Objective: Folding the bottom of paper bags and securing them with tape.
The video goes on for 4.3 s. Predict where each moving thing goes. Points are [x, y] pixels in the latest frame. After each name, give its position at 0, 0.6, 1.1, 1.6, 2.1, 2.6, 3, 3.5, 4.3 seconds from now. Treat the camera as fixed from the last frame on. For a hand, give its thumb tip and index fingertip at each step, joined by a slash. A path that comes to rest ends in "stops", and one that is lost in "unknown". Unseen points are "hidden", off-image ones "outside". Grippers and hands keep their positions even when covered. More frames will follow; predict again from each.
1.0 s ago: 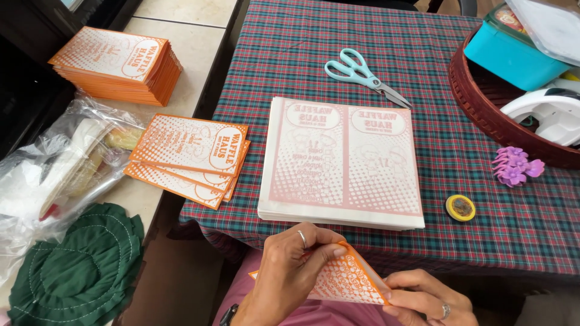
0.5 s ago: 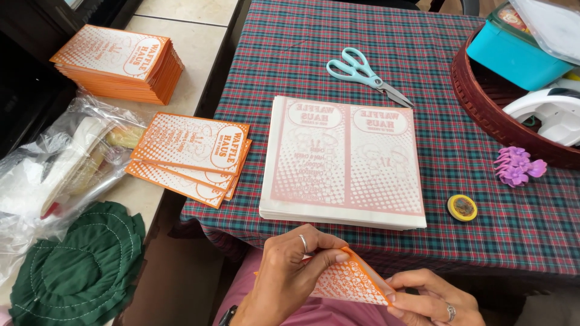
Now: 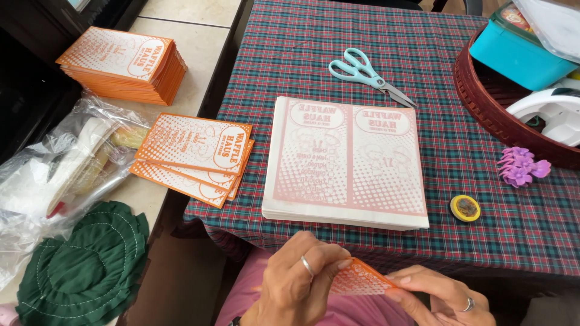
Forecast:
orange and white Waffle Haus paper bag: [359, 280] [388, 124] [346, 153] [346, 150] stops
left hand: [344, 258]/[344, 256] [382, 199]/[386, 186] [322, 206]/[323, 206] [327, 203]/[322, 206] [320, 191]/[315, 202] [328, 193]/[322, 197] [325, 193]/[322, 194] [325, 194]/[323, 192] [314, 193]/[323, 201]
right hand: [383, 296]/[399, 279] [470, 208]/[474, 212] [384, 205]/[374, 197] [383, 204]/[374, 202] [381, 205]/[374, 200] [384, 204]/[373, 200] [385, 203]/[372, 201] [384, 204]/[370, 201] [432, 201]/[433, 188]

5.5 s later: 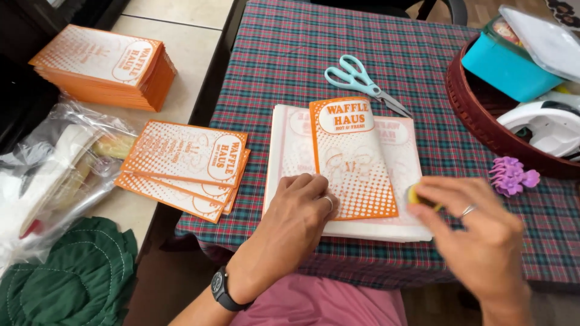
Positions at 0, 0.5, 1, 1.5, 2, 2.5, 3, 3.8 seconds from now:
orange and white Waffle Haus paper bag: [352, 160] [350, 163] [352, 176] [352, 181] [355, 180] [355, 178] [341, 180] [189, 161]
small yellow tape roll: [421, 197] [381, 178] [376, 149] [380, 116] [404, 222] [433, 234] [487, 212] [488, 210]
left hand: [326, 207]/[322, 218] [330, 229]/[377, 212] [335, 228]/[372, 213] [331, 235]/[366, 224] [319, 227]/[348, 210] [320, 228]/[346, 214] [332, 238]/[336, 238] [115, 155]/[103, 161]
right hand: [410, 203]/[416, 190] [375, 192]/[377, 175] [370, 163]/[374, 150] [368, 126]/[372, 117] [398, 240]/[397, 225] [429, 244]/[427, 237] [477, 208]/[484, 201] [466, 212]/[488, 197]

